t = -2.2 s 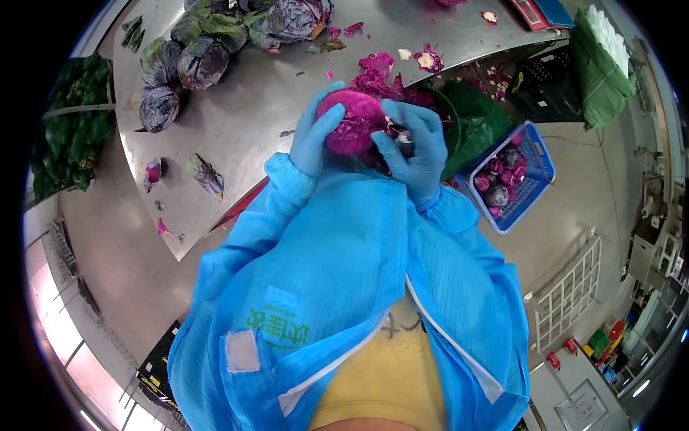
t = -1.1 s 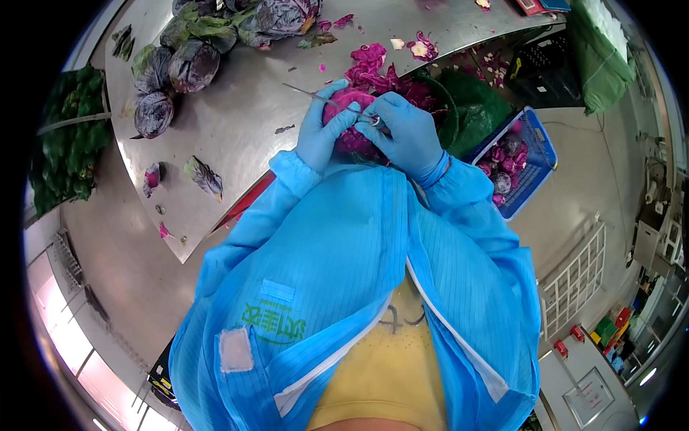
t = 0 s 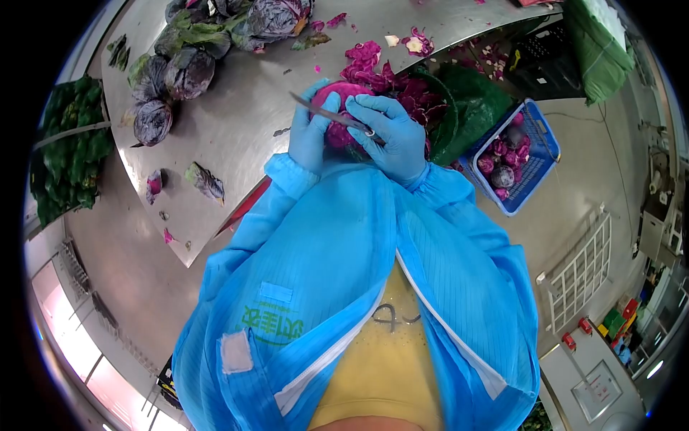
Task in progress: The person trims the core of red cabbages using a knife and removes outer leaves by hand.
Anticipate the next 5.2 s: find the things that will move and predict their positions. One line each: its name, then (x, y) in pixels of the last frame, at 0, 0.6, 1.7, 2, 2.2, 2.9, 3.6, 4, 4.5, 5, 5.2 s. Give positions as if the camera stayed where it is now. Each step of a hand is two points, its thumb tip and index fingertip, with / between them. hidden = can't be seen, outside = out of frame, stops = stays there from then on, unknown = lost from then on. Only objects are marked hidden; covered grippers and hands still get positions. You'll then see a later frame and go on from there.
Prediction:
peeled red cabbage: (342, 114) (345, 125) (311, 100) (292, 108) (277, 92) (233, 110) (253, 133) (250, 145) (275, 150) (293, 132) (306, 107)
curved knife: (338, 116) (342, 113) (365, 14) (310, 44) (330, 44) (329, 44) (231, 103) (239, 107) (245, 140) (277, 147) (287, 145)
left hand: (334, 99)/(327, 82) (348, 115)/(340, 90) (287, 61)/(332, 55) (251, 70)/(289, 74) (246, 83)/(268, 69) (223, 84)/(253, 68) (275, 99)/(296, 84) (265, 104)/(289, 95) (290, 117)/(317, 114) (317, 104)/(341, 97) (323, 96)/(343, 66)
right hand: (352, 130)/(353, 104) (359, 136)/(362, 121) (344, 76)/(354, 35) (299, 98)/(295, 74) (296, 81)/(308, 67) (304, 97)/(305, 67) (257, 110)/(246, 96) (271, 113)/(262, 100) (281, 128)/(281, 111) (327, 125)/(321, 113) (348, 119)/(335, 104)

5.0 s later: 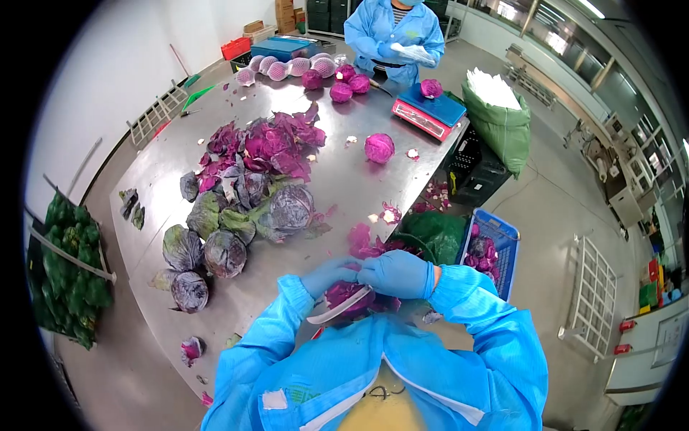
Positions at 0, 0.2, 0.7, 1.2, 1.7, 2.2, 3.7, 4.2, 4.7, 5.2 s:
peeled red cabbage: (349, 294) (355, 277) (351, 186) (374, 119) (368, 119) (353, 130) (371, 121) stops
curved knife: (342, 305) (350, 301) (431, 211) (480, 214) (485, 226) (490, 224) (476, 223) (474, 230) (457, 226) (435, 236)
pile of purple leaf scraps: (362, 238) (362, 238) (362, 238) (362, 238) hidden hidden (362, 222) (404, 257) hidden hidden
small cabbage core piece: (390, 214) (390, 214) (390, 214) (390, 214) hidden hidden (346, 207) hidden hidden hidden
left hand: (354, 275)/(365, 268) (360, 268)/(362, 247) (348, 166)/(349, 155) (375, 101)/(369, 108) (373, 102)/(360, 116) (355, 111)/(348, 119) (357, 219)/(333, 201) (403, 266)/(397, 246) (414, 275)/(415, 268) (232, 268)/(226, 285)
right hand: (371, 285)/(366, 278) (382, 278)/(374, 270) (441, 213)/(443, 204) (476, 225)/(479, 228) (482, 236)/(485, 239) (486, 231)/(488, 234) (469, 243)/(470, 244) (464, 248)/(464, 249) (445, 251)/(445, 242) (424, 261)/(424, 243)

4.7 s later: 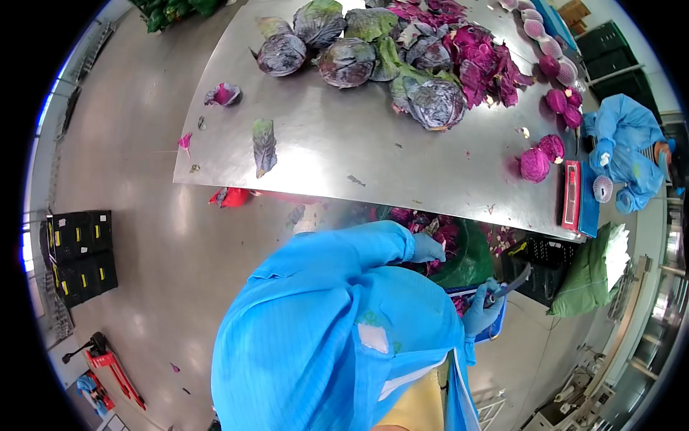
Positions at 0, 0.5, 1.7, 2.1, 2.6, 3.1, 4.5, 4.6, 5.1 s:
curved knife: (509, 287) (492, 270) (415, 118) (396, 71) (418, 174) (433, 186) (420, 164) (417, 165) (409, 164)
red cabbage with dark outer leaves: (347, 62) (347, 62) (364, 83) (358, 82) (373, 156) (409, 177) (394, 185) (390, 185) (381, 182)
left hand: (435, 262)/(442, 259) (340, 80)/(316, 85) (358, 86)/(344, 75) (349, 100)/(344, 82) (369, 180)/(374, 141) (385, 208)/(398, 136) (385, 186)/(389, 157) (379, 178)/(380, 156) (368, 157)/(372, 150)
right hand: (480, 286)/(488, 282) (463, 271)/(480, 261) (404, 138)/(414, 129) (381, 87)/(383, 89) (396, 182)/(392, 177) (397, 185)/(440, 177) (404, 181)/(417, 176) (401, 182)/(414, 176) (395, 183)/(408, 177)

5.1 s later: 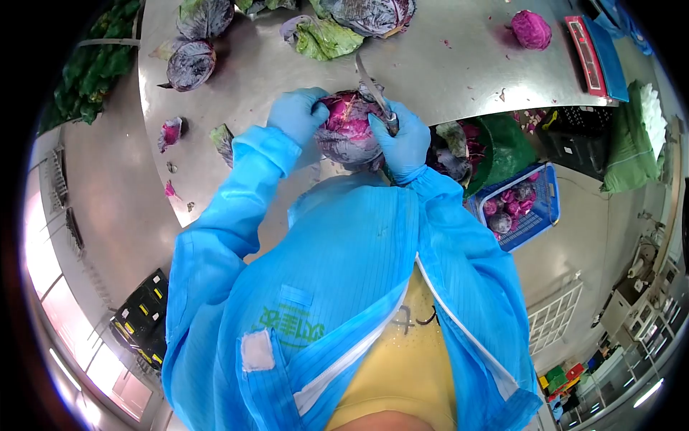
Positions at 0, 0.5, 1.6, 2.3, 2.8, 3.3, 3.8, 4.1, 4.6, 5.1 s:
curved knife: (375, 92) (388, 97) (383, 106) (383, 87) (400, 81) (435, 135) (455, 170) (455, 166) (403, 131) (397, 132)
red cabbage with dark outer leaves: (351, 129) (351, 130) (348, 134) (347, 130) (353, 128) (364, 124) (353, 124) (369, 120) stops
dark purple cabbage leaf: hidden hidden hidden (360, 89) (377, 86) (403, 82) (438, 175) hidden hidden hidden
left hand: (325, 109)/(327, 96) (334, 113)/(328, 103) (344, 121)/(328, 105) (324, 108)/(318, 103) (353, 120)/(338, 90) (362, 154)/(354, 83) (356, 146)/(333, 81) (375, 142)/(353, 70) (374, 144)/(348, 83) (371, 143)/(346, 83)
right hand: (368, 121)/(382, 106) (374, 124)/(386, 106) (372, 126)/(386, 114) (369, 115)/(381, 104) (378, 102)/(390, 106) (410, 94)/(421, 93) (459, 179)/(473, 180) (454, 168)/(459, 165) (400, 151)/(410, 144) (391, 152)/(404, 145)

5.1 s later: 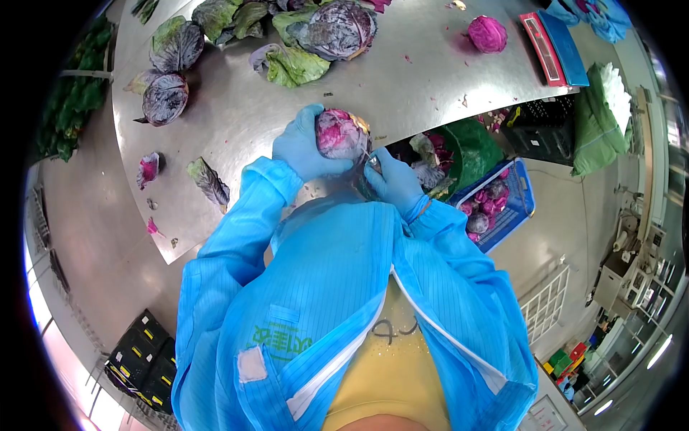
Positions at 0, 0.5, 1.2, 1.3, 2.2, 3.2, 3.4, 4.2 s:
curved knife: (368, 151) (364, 141) (369, 141) (370, 142) (380, 135) (411, 152) (416, 173) hidden
red cabbage with dark outer leaves: (341, 137) (344, 133) (346, 131) (347, 132) (338, 134) (309, 145) (301, 132) (361, 137)
cabbage stem end with leaves: hidden hidden hidden hidden (375, 143) (406, 136) (409, 155) hidden
left hand: (345, 164)/(316, 109) (348, 159)/(319, 107) (350, 156)/(326, 101) (351, 155)/(328, 99) (330, 144)/(322, 100) (304, 171)/(283, 113) (286, 143)/(273, 116) (375, 164)/(327, 127)
right hand: (365, 170)/(376, 162) (366, 156)/(376, 149) (371, 160)/(382, 153) (372, 159)/(382, 153) (385, 146)/(389, 139) (401, 173)/(402, 174) (408, 196)/(408, 195) (382, 144)/(399, 118)

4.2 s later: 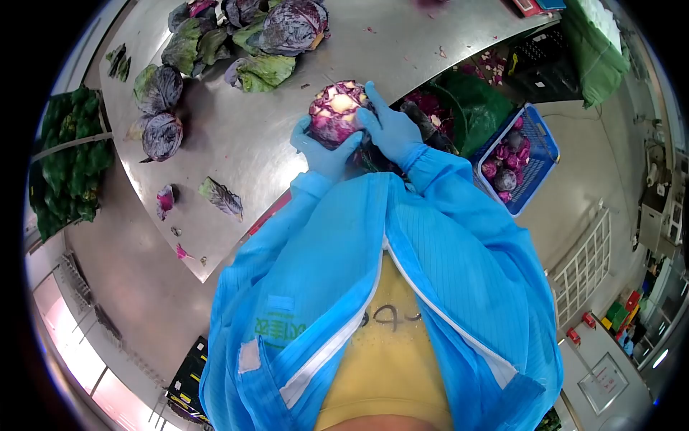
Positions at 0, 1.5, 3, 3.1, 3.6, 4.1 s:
curved knife: hidden (385, 135) (445, 92) (440, 98) (408, 97) (353, 90)
red cabbage with dark outer leaves: (339, 113) (342, 116) (355, 120) (348, 118) (345, 114) (339, 114)
left hand: (359, 134)/(306, 115) (363, 133)/(303, 103) (368, 148)/(326, 96) (367, 145)/(320, 96) (360, 137)/(314, 91) (354, 142)/(309, 91)
right hand: (359, 113)/(372, 86) (370, 136)/(385, 109) (425, 111)/(434, 114) (426, 122)/(440, 122) (398, 104)/(407, 104) (346, 127)/(364, 101)

